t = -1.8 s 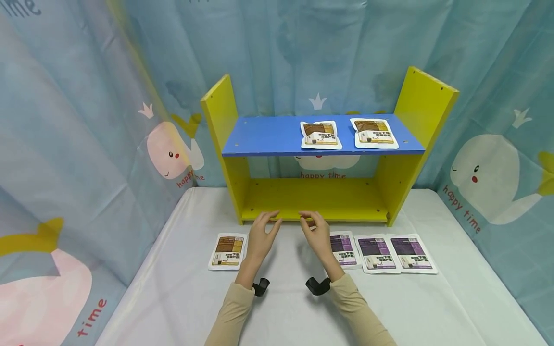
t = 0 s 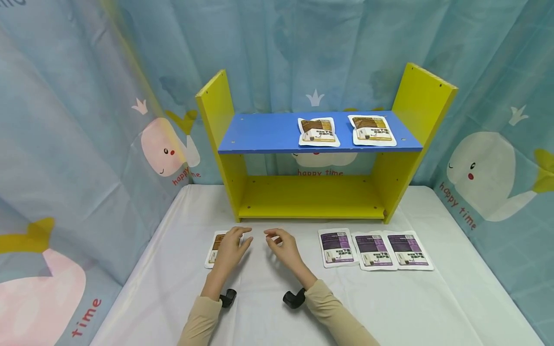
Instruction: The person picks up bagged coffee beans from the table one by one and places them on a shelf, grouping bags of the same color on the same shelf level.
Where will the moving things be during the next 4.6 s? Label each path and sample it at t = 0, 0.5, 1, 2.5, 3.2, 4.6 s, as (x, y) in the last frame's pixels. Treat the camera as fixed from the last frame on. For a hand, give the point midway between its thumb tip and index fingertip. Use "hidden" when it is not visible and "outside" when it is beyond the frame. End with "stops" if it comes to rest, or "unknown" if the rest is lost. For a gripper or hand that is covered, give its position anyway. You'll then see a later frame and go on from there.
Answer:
brown and white coffee bag: (222, 249) (222, 249) (222, 249) (227, 249) (231, 246) (246, 230)
left hand: (246, 236) (234, 241) (218, 244) (207, 257) (210, 254) (225, 240)
right hand: (260, 238) (252, 243) (246, 252) (235, 256) (242, 254) (254, 239)

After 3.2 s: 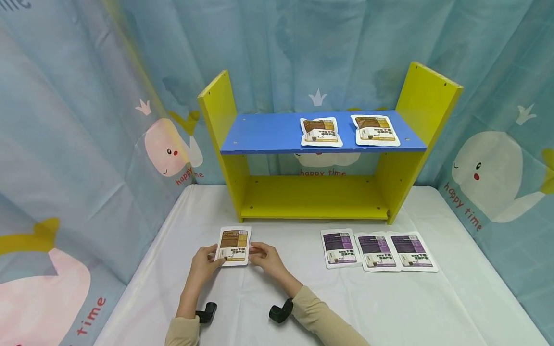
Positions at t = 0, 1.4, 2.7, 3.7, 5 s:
brown and white coffee bag: (233, 246) (248, 231) (252, 217) (253, 203) (256, 175)
left hand: (213, 254) (228, 240) (232, 227) (229, 217) (232, 188)
right hand: (244, 254) (256, 239) (261, 226) (264, 213) (269, 185)

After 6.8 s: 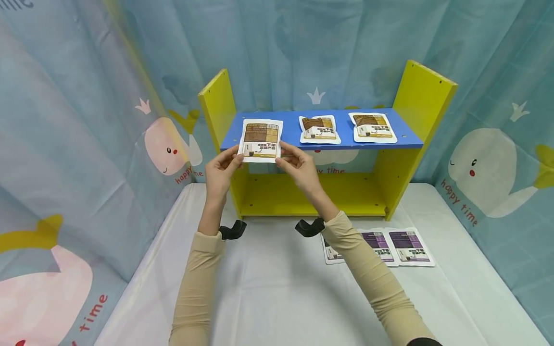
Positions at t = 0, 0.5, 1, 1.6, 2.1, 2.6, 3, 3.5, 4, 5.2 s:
left hand: (233, 152) (233, 143) (237, 140) (239, 140) (240, 141) (239, 143) (236, 148) (238, 157) (253, 170) (286, 207)
right hand: (273, 152) (269, 145) (269, 140) (267, 139) (269, 139) (268, 148) (275, 156) (287, 164) (295, 175) (314, 205)

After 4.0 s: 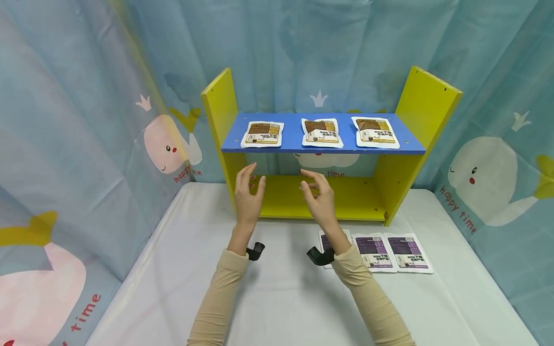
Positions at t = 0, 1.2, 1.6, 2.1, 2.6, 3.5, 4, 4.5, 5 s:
purple and white coffee bag: (337, 249) (337, 249) (337, 249) (337, 249) (337, 249) (337, 244) (334, 236) (322, 223) (306, 211)
left hand: (255, 171) (287, 209) (296, 220) (306, 230) (316, 241) (322, 246) (317, 242) (305, 232) (287, 220)
right hand: (297, 178) (314, 208) (320, 216) (333, 221) (344, 228) (345, 242) (340, 239) (332, 227) (314, 219)

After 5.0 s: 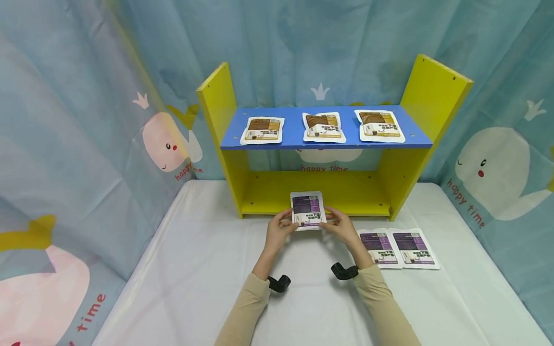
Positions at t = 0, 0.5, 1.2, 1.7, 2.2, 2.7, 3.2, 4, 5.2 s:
purple and white coffee bag: (308, 210) (294, 203) (279, 197) (273, 195) stops
left hand: (289, 218) (275, 210) (260, 204) (256, 202) (255, 202) (254, 204) (254, 206) (272, 210) (314, 228)
right hand: (317, 217) (303, 210) (286, 204) (281, 202) (281, 202) (281, 205) (284, 207) (293, 213) (333, 221)

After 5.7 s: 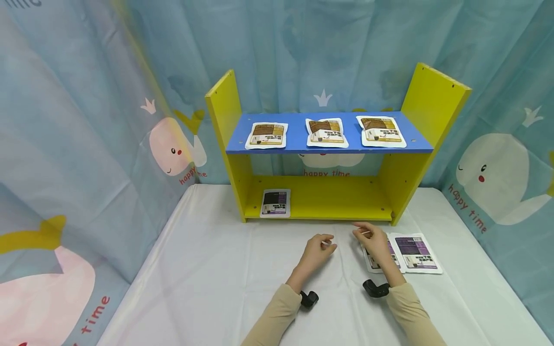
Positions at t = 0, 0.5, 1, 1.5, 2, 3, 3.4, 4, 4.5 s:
purple and white coffee bag: (381, 252) (381, 252) (381, 252) (381, 252) (379, 252) (367, 242) (359, 234) (343, 228) (332, 223)
left hand: (331, 243) (342, 252) (353, 258) (358, 261) (361, 262) (348, 252) (341, 244) (324, 236) (314, 232)
right hand: (350, 229) (366, 234) (384, 239) (392, 248) (390, 254) (378, 244) (369, 240) (355, 234) (344, 230)

